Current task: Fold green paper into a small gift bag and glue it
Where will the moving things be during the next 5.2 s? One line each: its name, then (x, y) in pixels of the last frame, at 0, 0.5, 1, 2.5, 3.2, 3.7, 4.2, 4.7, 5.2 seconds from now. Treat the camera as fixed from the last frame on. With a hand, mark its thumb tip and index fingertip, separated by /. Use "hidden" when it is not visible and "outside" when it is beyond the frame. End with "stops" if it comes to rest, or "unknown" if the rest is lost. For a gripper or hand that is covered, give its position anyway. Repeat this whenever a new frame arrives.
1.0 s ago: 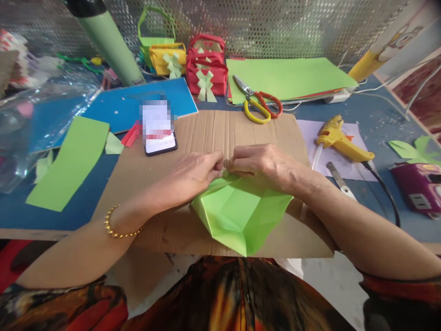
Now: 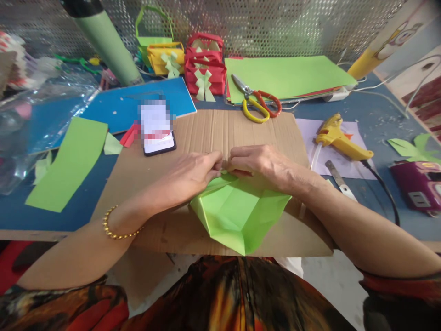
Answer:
right hand: (237, 169)/(237, 180) (234, 170)/(231, 181) (235, 170)/(234, 181) (231, 170)/(232, 179) (235, 166)/(236, 176) (248, 178)/(229, 178) (248, 181)/(233, 186) (251, 175)/(233, 181) (249, 181)/(234, 186)

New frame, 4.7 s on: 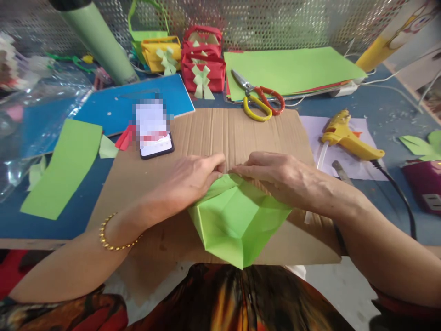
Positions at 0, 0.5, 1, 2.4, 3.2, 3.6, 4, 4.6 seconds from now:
folded green paper bag: (238, 218) (239, 217) (238, 217) (233, 214) (233, 212) (228, 217) (230, 216) (231, 222)
left hand: (219, 173)/(216, 178) (218, 173)/(215, 178) (224, 174)/(217, 176) (220, 171)/(212, 171) (220, 178)/(214, 174) (223, 175)/(224, 181) (239, 175)/(231, 190) (236, 189)/(243, 196)
right hand: (253, 178)/(234, 184) (251, 184)/(235, 189) (251, 181)/(234, 186) (251, 180)/(234, 182) (295, 172)/(271, 169) (277, 196)/(268, 199) (253, 184)/(251, 190) (255, 188)/(253, 193)

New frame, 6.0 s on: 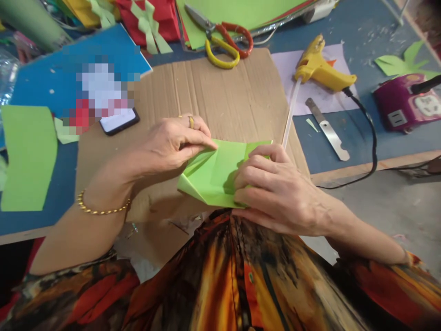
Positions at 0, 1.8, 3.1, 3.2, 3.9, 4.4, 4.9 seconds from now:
left hand: (211, 146)/(219, 151) (205, 144)/(210, 161) (212, 153)/(212, 171) (211, 153)/(211, 172) (218, 159)/(227, 149) (225, 172)/(224, 157) (236, 188)/(222, 157)
right hand: (233, 207)/(240, 205) (238, 160)/(248, 167) (241, 159)/(235, 159) (243, 157)/(235, 159) (240, 160)/(229, 156) (262, 131)/(251, 136) (239, 144)/(243, 147)

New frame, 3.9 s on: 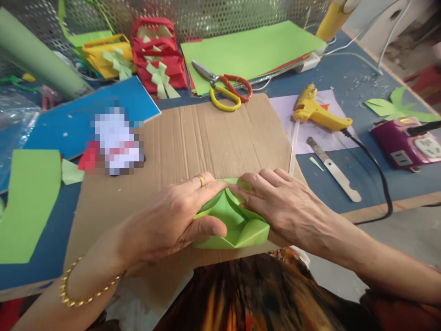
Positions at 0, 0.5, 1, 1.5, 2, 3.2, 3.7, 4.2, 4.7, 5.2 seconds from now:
folded green paper bag: (231, 217) (235, 220) (239, 219) (248, 228) (247, 228) (244, 228) stops
left hand: (231, 229)/(234, 191) (238, 239)/(231, 198) (251, 262)/(228, 197) (289, 276)/(232, 212) (303, 280)/(238, 209) (282, 271)/(235, 200) (280, 268)/(229, 199) (276, 259)/(229, 197) (277, 256)/(230, 200) (276, 256)/(234, 202)
right hand: (248, 203)/(236, 196) (270, 177)/(258, 177) (246, 184)/(250, 185) (244, 187)/(253, 184) (233, 186)/(252, 188) (248, 188)/(238, 188) (244, 188)/(236, 189) stops

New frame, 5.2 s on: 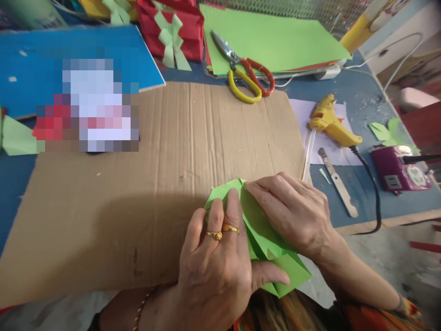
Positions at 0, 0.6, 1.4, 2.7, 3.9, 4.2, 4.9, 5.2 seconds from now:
left hand: (294, 272)/(242, 205) (293, 271)/(244, 202) (297, 269)/(248, 198) (290, 254)/(244, 190) (289, 249)/(247, 191) (289, 247)/(247, 191) (280, 290)/(246, 221) (278, 288)/(246, 221)
right hand: (259, 193)/(249, 192) (257, 195)/(250, 198) (255, 197)/(248, 198) (264, 202)/(256, 188) (252, 202)/(240, 183) (257, 205)/(244, 184) stops

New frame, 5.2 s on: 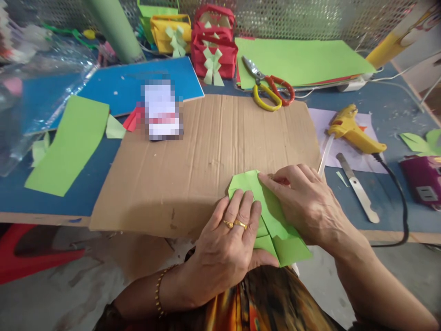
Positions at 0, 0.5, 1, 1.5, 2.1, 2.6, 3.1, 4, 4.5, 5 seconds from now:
left hand: (283, 261)/(259, 204) (281, 263)/(256, 206) (275, 258)/(263, 201) (279, 257)/(255, 196) (275, 247)/(255, 198) (277, 252)/(257, 198) (276, 254)/(257, 202) (289, 261)/(258, 203) (303, 261)/(266, 203) (293, 263)/(264, 202)
right hand: (273, 192)/(260, 177) (272, 189)/(259, 176) (276, 187)/(261, 179) (284, 198)/(266, 191) (283, 172)/(267, 175) (275, 191)/(266, 186) (275, 191)/(277, 200) (273, 179)/(269, 183) (268, 171)/(267, 177) (268, 170)/(267, 175)

